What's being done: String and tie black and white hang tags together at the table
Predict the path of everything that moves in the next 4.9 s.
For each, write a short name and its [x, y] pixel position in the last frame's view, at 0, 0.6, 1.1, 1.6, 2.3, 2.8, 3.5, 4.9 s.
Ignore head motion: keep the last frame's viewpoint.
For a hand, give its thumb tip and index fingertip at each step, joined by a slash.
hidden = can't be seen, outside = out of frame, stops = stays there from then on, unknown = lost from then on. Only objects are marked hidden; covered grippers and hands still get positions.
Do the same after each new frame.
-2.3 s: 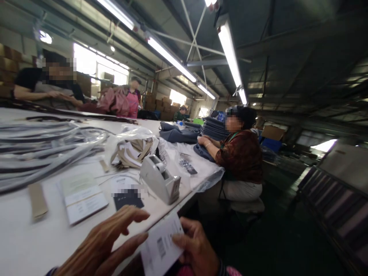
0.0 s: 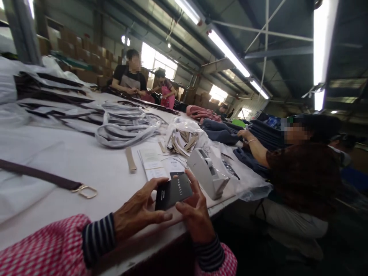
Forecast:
white hang tag: hidden [182, 192] [177, 191] [170, 189] [156, 198] [163, 204] [156, 194] [155, 190]
large black hang tag: [173, 192] [175, 184] [170, 186] hidden hidden hidden hidden hidden
thin black tag string: hidden hidden hidden hidden [187, 167] [182, 161] [185, 158] [170, 208]
left hand: [172, 211]/[170, 180] [161, 176]/[163, 184] [168, 198]/[168, 186] [174, 213]/[176, 181] [166, 194]/[164, 192] [165, 203]/[166, 206] [162, 183]/[159, 193] [159, 184]/[159, 184]
right hand: [179, 203]/[187, 170] [186, 187]/[181, 174] [176, 194]/[180, 169] [163, 205]/[173, 175] [194, 171]/[190, 172] [192, 168]/[189, 168] [200, 159]/[198, 155] [165, 184]/[170, 176]

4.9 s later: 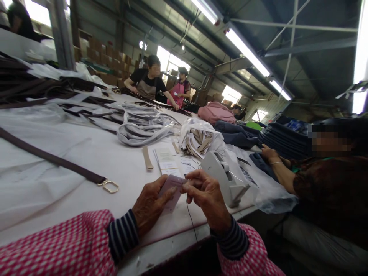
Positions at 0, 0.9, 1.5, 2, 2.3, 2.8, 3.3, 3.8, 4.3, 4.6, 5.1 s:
white hang tag: [172, 192] [176, 191] [181, 214] hidden hidden hidden hidden [182, 222] [188, 218] [192, 221] [201, 235]
large black hang tag: hidden hidden [187, 206] [176, 197] [178, 201] [178, 201] [185, 200] hidden hidden hidden hidden
thin black tag string: [189, 213] [192, 216] [197, 217] [202, 218] [198, 219] [198, 220] [196, 220] [197, 232] [197, 234] [195, 215] [211, 208]
left hand: [177, 187]/[176, 186] [177, 191]/[181, 192] [187, 196]/[189, 189] [181, 188]/[174, 189] [181, 192]/[177, 195] [181, 193]/[177, 196] [184, 202]/[185, 206] [195, 212]/[198, 213] [191, 211]/[190, 218] [186, 213]/[190, 218] [211, 203]/[210, 207]
right hand: [184, 187]/[188, 179] [188, 194]/[186, 180] [195, 198]/[190, 190] [201, 194]/[202, 180] [194, 197]/[195, 178] [195, 197]/[196, 178] [193, 196]/[196, 192] [192, 220]/[197, 212] [191, 219]/[196, 204] [202, 218]/[199, 209] [212, 213]/[206, 210]

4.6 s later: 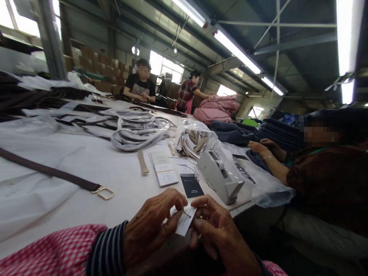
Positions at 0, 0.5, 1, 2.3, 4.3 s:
white hang tag: [185, 220] [192, 233] [234, 260] hidden hidden
large black hang tag: hidden hidden [245, 265] [250, 241] [197, 185]
thin black tag string: [187, 215] [202, 206] [233, 200] [247, 217] [214, 177]
left hand: [178, 213]/[183, 217] [201, 201]/[201, 205] outside/[232, 252] unknown
right hand: [194, 217]/[192, 208] [202, 210]/[197, 209] [235, 204]/[232, 214] [249, 204]/[247, 210] [253, 187]/[255, 180]

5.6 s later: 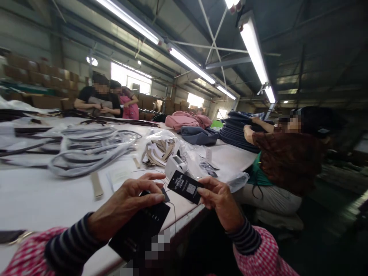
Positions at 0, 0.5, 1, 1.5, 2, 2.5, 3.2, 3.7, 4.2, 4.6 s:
white hang tag: hidden hidden hidden hidden outside outside outside outside outside [82, 246]
large black hang tag: [140, 232] [91, 232] [100, 231] [110, 237] [114, 267] [114, 264] [113, 264] [114, 263] [107, 262] [111, 259]
thin black tag string: [173, 211] [124, 236] [120, 209] [135, 181] hidden hidden hidden hidden hidden [113, 198]
small black QR code tag: [186, 186] [114, 198] [112, 197] [111, 195] [112, 195] [112, 198] [112, 199] [112, 199] [104, 199] [102, 208]
left hand: [166, 196]/[162, 203] [109, 198]/[111, 205] [113, 207]/[119, 213] [104, 195]/[108, 180] [107, 194]/[100, 189] [107, 197]/[105, 189] [108, 195]/[105, 190] [110, 196]/[106, 190] [109, 200]/[113, 195] [103, 185]/[115, 183]
right hand: [198, 188]/[197, 185] [126, 200]/[123, 205] [119, 198]/[118, 205] [131, 189]/[132, 198] [111, 209]/[116, 219] [109, 209]/[114, 219] [110, 208]/[117, 218] [112, 206]/[117, 217] [109, 202]/[117, 214] [114, 192]/[119, 204]

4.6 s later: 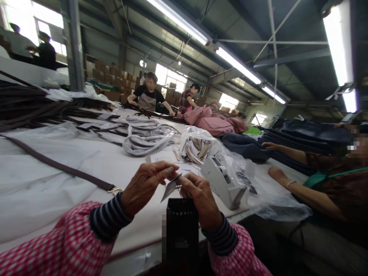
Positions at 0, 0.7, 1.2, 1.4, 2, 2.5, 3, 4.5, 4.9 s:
white hang tag: [161, 212] [161, 180] [160, 186] [160, 188] [160, 196] [159, 196] [158, 197] [158, 201] [158, 200]
large black hang tag: [182, 232] [166, 176] [164, 189] [160, 198] [168, 201] [171, 196] stops
thin black tag string: [179, 182] [152, 157] [154, 164] [151, 177] [158, 179] [161, 176] [161, 173] [159, 177] [159, 177]
small black QR code tag: [171, 188] [152, 165] [156, 173] [158, 175] [163, 182] stops
left hand: [175, 169]/[179, 170] [152, 145]/[148, 148] [157, 149]/[152, 153] [166, 158]/[164, 161] [168, 162]/[167, 165] [168, 162]/[168, 163] [167, 159]/[164, 163] [169, 164]/[167, 168] [168, 167]/[167, 169]
right hand: [180, 177]/[181, 189] [181, 180]/[183, 188] [192, 160]/[191, 172] [168, 166]/[168, 168] [174, 168]/[175, 161] [171, 166]/[171, 161] [170, 174]/[166, 170] [168, 159]/[167, 166] [169, 160]/[169, 164]

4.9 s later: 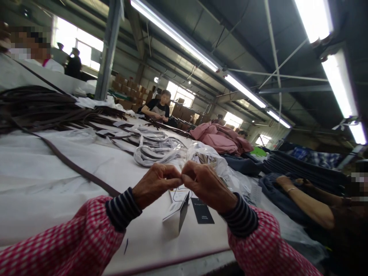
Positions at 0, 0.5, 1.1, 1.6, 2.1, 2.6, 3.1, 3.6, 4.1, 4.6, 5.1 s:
white hang tag: [173, 217] [173, 217] [179, 216] [197, 212] hidden hidden hidden hidden hidden [216, 228] [217, 217]
large black hang tag: [183, 213] [184, 212] [189, 213] [208, 216] [244, 211] [249, 213] [262, 236] [226, 231] [228, 221] [228, 230] [224, 215]
thin black tag string: [175, 192] [176, 191] [183, 189] [225, 169] [263, 186] [275, 189] [261, 194] [242, 183] [242, 192] [233, 198] [236, 195]
left hand: [184, 183]/[182, 185] [184, 180]/[181, 184] [192, 179]/[186, 184] [220, 201]/[223, 194] [245, 213]/[248, 204] [246, 219]/[244, 217] [255, 198]/[247, 185] [244, 184]/[238, 188] [247, 191]/[244, 191] [238, 198]/[231, 196] [241, 200]/[237, 202]
right hand: [185, 177]/[184, 180] [190, 172]/[185, 173] [190, 175]/[188, 177] [239, 155]/[238, 157] [284, 167]/[283, 171] [296, 172]/[295, 177] [268, 177]/[268, 182] [251, 178]/[251, 184] [243, 190]/[242, 197] [232, 197]/[232, 203] [239, 197]/[235, 205]

